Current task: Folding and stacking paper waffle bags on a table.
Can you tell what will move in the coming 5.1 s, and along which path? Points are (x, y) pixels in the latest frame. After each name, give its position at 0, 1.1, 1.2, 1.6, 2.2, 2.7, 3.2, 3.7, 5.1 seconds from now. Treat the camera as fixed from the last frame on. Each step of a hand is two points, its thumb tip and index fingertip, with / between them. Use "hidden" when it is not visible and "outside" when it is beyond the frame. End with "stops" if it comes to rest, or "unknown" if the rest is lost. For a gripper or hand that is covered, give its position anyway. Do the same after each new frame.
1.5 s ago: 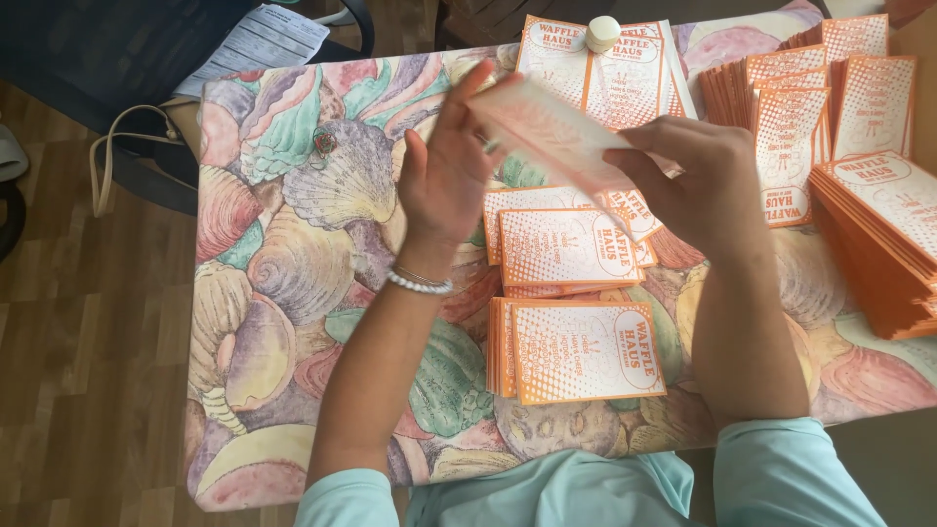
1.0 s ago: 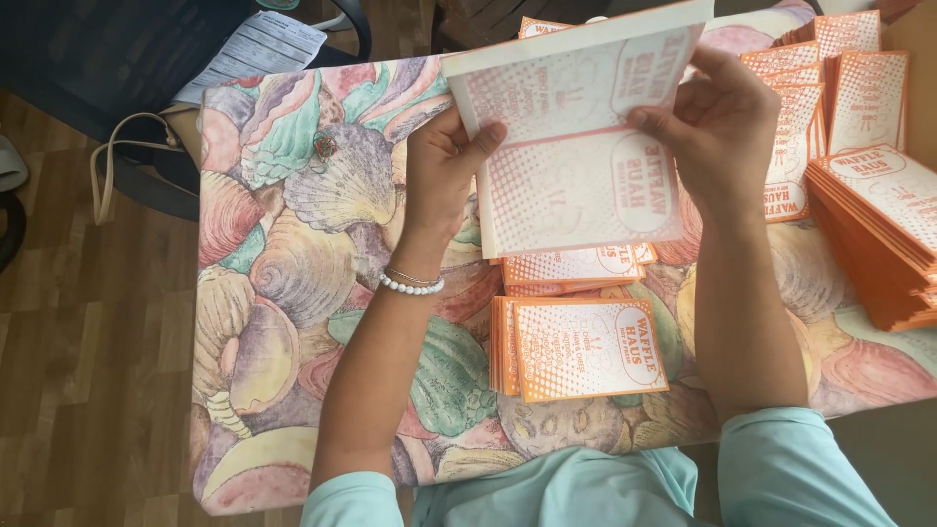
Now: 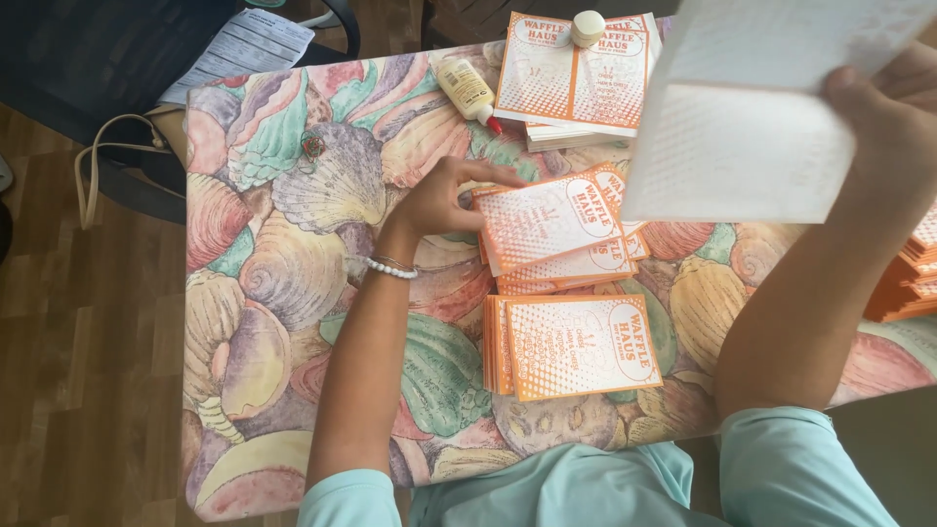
folded orange and white waffle bag: (549, 221) (507, 238) (507, 238) (553, 217) (494, 151) (562, 165) (505, 101) (578, 150) (579, 247)
folded orange and white waffle bag: (754, 95) (625, 177) (629, 173) (728, 144) (596, 245) (576, 267) (576, 267) (576, 267) hidden
folded orange and white waffle bag: hidden hidden hidden hidden (494, 151) (570, 165) (669, 132) (603, 240) hidden
left hand: (481, 215)/(523, 183) (531, 163)/(532, 152) (529, 174)/(531, 150) (506, 276)/(528, 195) (449, 158)/(446, 141) (494, 154)/(492, 115) (433, 107)/(435, 99) (489, 144)/(497, 120) (570, 232)/(578, 189)
right hand: (829, 83)/(840, 71) (665, 130)/(677, 106) (680, 132)/(683, 113) (784, 107)/(785, 94) (645, 192)/(604, 180) (612, 125)/(627, 90) (695, 129)/(696, 113) (649, 280)/(621, 197) (899, 199)/(920, 209)

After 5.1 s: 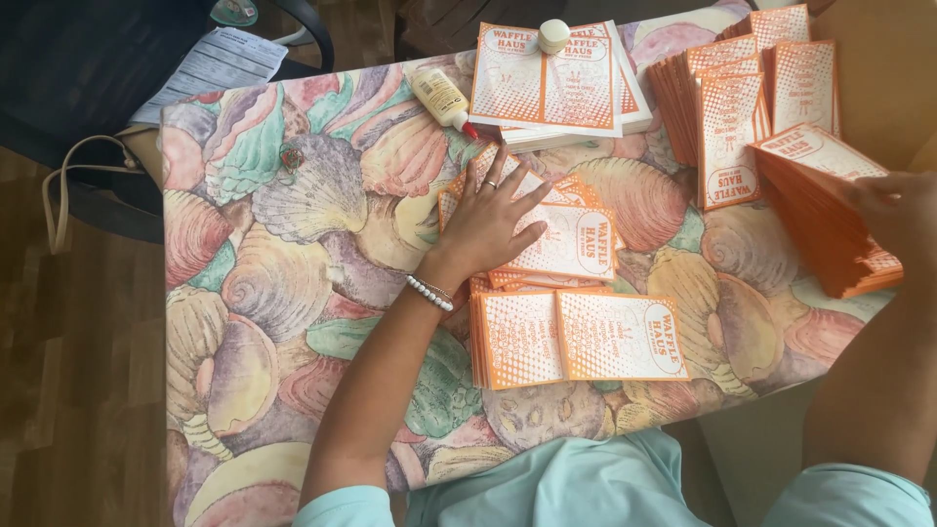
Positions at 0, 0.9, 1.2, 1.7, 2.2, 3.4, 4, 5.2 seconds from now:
folded orange and white waffle bag: (823, 164) (477, 122) (512, 168) (541, 142) (357, 80) (381, 85) (544, 225) (561, 225)
folded orange and white waffle bag: hidden (487, 123) (519, 168) (551, 143) (567, 182) (543, 205) hidden hidden
folded orange and white waffle bag: hidden hidden hidden hidden hidden hidden (806, 153) (588, 175)
left hand: (547, 225)/(552, 184) (446, 125)/(459, 99) (444, 149)/(451, 119) (459, 130)/(472, 113) (275, 82)/(280, 68) (313, 88)/(305, 63) (486, 218)/(499, 221) (550, 183)/(552, 178)
right hand: (848, 182)/(868, 191) (571, 173)/(574, 165) (613, 127)/(615, 126) (607, 115)/(626, 72) (620, 144)/(610, 133) (581, 169)/(571, 159) (780, 186)/(820, 136) (596, 167)/(643, 110)

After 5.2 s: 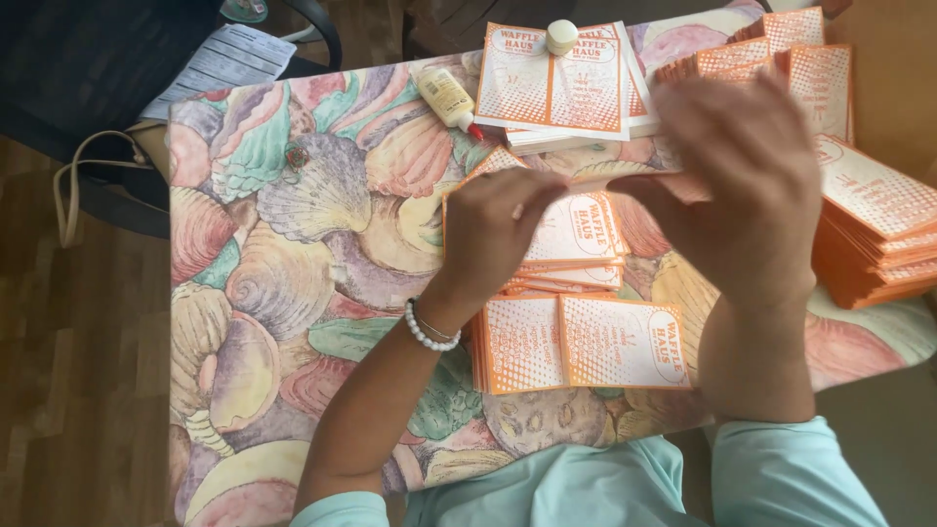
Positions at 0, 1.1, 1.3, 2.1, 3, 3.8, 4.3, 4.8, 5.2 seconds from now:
folded orange and white waffle bag: (600, 181) (547, 194) (585, 204) (541, 141) (530, 147) (436, 108) (526, 199) (549, 225) (551, 236)
folded orange and white waffle bag: (600, 181) (546, 196) (585, 205) (575, 140) (536, 148) (534, 222) hidden hidden hidden
left hand: (561, 188)/(564, 183) (480, 209)/(515, 157) (518, 215)/(529, 156) (450, 115)/(468, 105) (460, 125)/(474, 107) (368, 117)/(366, 93) (440, 153)/(448, 127) (508, 248)/(471, 170) (508, 251)/(475, 177)
right hand: (609, 174)/(659, 117) (611, 162)/(633, 152) (634, 117)/(653, 123) (629, 103)/(642, 85) (601, 122)/(624, 78) (617, 163)/(592, 133) (540, 179)/(536, 148) (535, 227)/(551, 180) (554, 244)/(544, 199)

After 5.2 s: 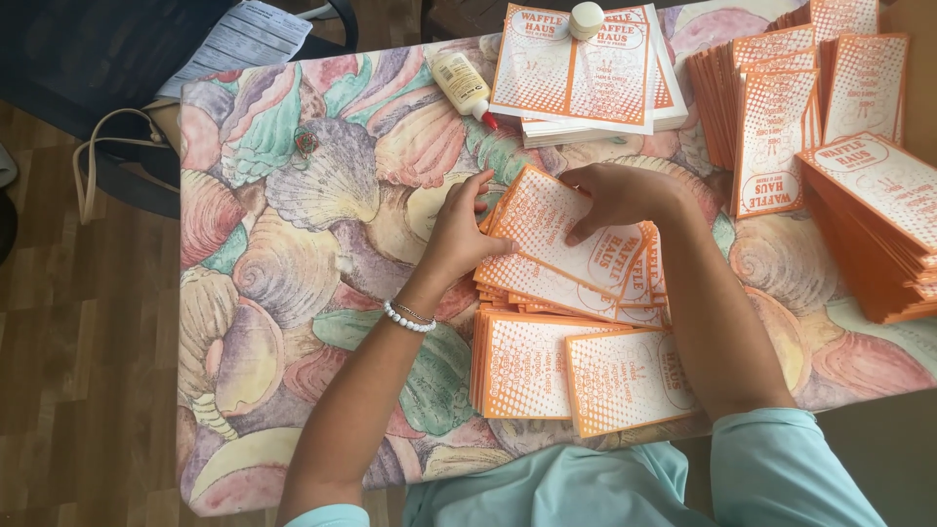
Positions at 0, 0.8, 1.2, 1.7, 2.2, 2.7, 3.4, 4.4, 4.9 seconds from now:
loose pile of folded waffle bags: (568, 249) (508, 222) (503, 236) (500, 213) (529, 214) (561, 264) stops
left hand: (518, 248)/(487, 171) (476, 262)/(450, 141) (479, 272)/(466, 167) (499, 252)/(479, 180) (482, 212)/(475, 194) (520, 262)/(494, 233) (535, 140)/(540, 117) (536, 115)/(529, 63) (520, 109)/(542, 107)
right hand: (565, 243)/(558, 195) (541, 226)/(510, 155) (523, 230)/(497, 164) (513, 237)/(496, 152) (564, 148)/(574, 64) (594, 134)/(581, 118) (616, 101)/(602, 107) (582, 117)/(589, 67) (573, 42)/(572, 5)

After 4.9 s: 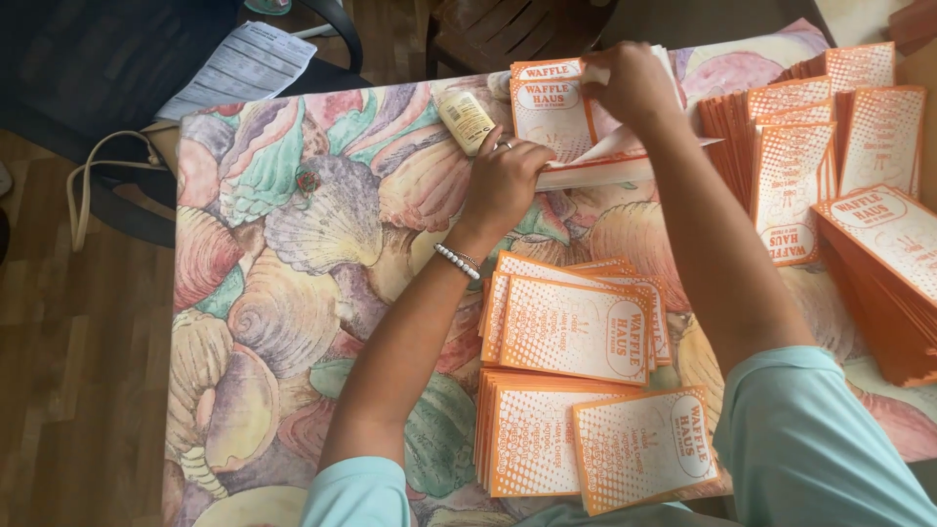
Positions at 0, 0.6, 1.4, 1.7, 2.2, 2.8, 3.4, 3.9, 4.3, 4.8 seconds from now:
bunch of unfolded printed waffle bag sheets: (586, 129) (536, 179) (512, 172) (518, 176) (510, 172) stops
left hand: (530, 161)/(553, 158) (423, 157)/(420, 134) (413, 199)/(419, 195) (421, 200)/(429, 202) (420, 202)/(430, 201) (421, 199)/(429, 197) stops
right hand: (585, 89)/(585, 52) (588, 192)/(598, 131) (554, 198)/(570, 174) (558, 200)/(573, 176) (556, 199)/(572, 176) (551, 203)/(562, 186) (555, 202)/(563, 189) (575, 175)/(579, 175) stops

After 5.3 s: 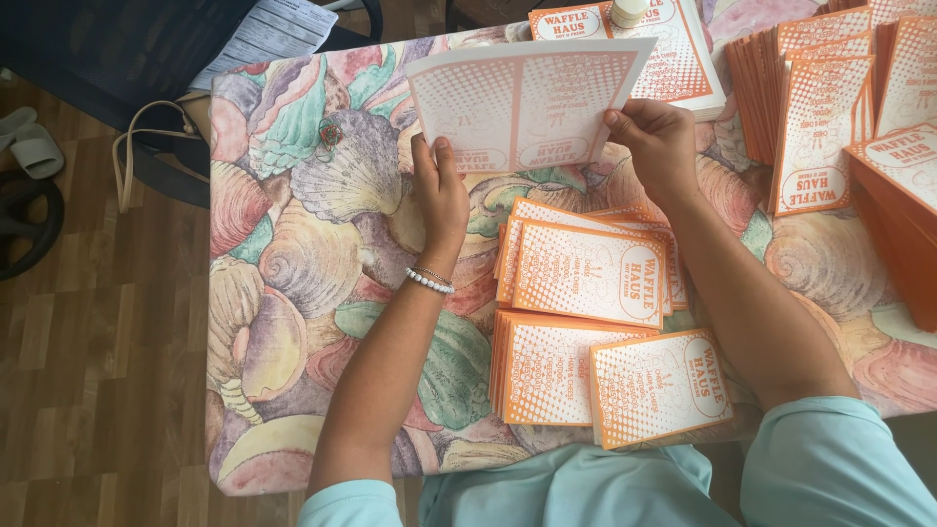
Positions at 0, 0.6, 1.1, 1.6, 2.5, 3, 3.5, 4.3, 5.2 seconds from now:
bunch of unfolded printed waffle bag sheets: (523, 107) (521, 105) (542, 105) (711, 79) (557, 149) (591, 146) (588, 135) (586, 136) (566, 142)
left hand: (437, 145)/(445, 140) (439, 142)/(449, 149) (443, 138)/(435, 121) (608, 239)/(587, 216) (513, 147)/(459, 94) (503, 127)/(510, 114) (498, 143)/(504, 135) (494, 143)/(500, 141) (494, 148)/(497, 156)
right hand: (602, 109)/(602, 109) (622, 58)/(660, 9) (552, 24)/(548, 29) (822, 3)/outside (592, 72)/(602, 78) (694, 146)/(709, 12) (629, 154)/(646, 134) (628, 162)/(639, 146) (582, 73)/(607, 85)

